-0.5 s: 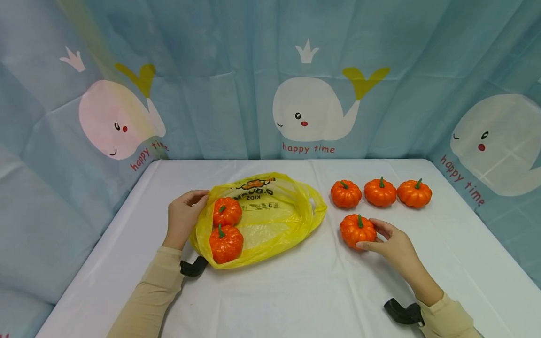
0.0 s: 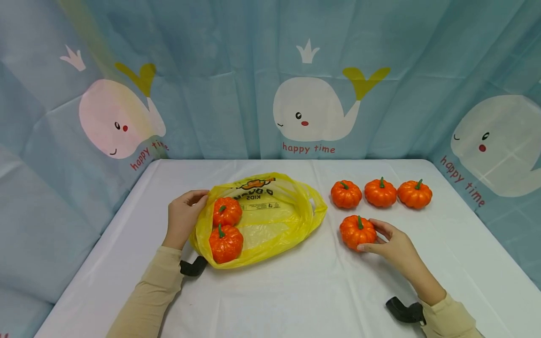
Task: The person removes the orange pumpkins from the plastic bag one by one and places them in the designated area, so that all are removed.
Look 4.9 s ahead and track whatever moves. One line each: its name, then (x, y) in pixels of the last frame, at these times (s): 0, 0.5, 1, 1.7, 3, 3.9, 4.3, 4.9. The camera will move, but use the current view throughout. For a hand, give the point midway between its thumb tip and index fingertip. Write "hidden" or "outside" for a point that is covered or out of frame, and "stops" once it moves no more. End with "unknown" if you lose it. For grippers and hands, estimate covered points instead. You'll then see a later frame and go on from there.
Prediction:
small orange pumpkin: (226, 243) (226, 243) (226, 243) (226, 243) (226, 243) (228, 241) (251, 222) (296, 217)
right hand: (360, 233) (358, 233) (367, 222) (306, 221) (222, 238) (223, 237) (248, 219) (296, 214)

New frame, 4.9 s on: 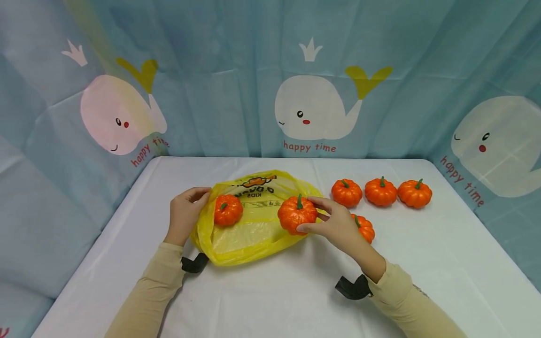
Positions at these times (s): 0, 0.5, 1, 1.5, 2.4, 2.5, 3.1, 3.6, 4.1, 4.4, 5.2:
small orange pumpkin: (297, 215) (337, 212) (380, 210) (396, 218) (398, 227) stops
right hand: (298, 212) (341, 209) (386, 207) (404, 216) (407, 224) (406, 224) (406, 224) (395, 206) (326, 207) (283, 213) (232, 211)

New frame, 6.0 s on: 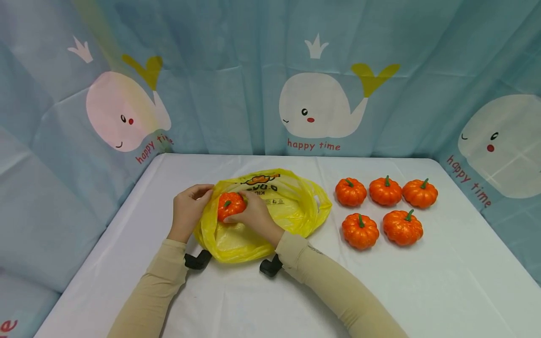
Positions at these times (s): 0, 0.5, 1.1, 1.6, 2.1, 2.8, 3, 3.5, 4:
small orange pumpkin: (232, 207) (231, 207) (247, 200) (285, 194) (332, 194) (412, 199) (427, 202) (444, 211) (444, 219)
right hand: (224, 205) (224, 205) (243, 199) (283, 193) (333, 192) (419, 196) (436, 201) (456, 211) (456, 217)

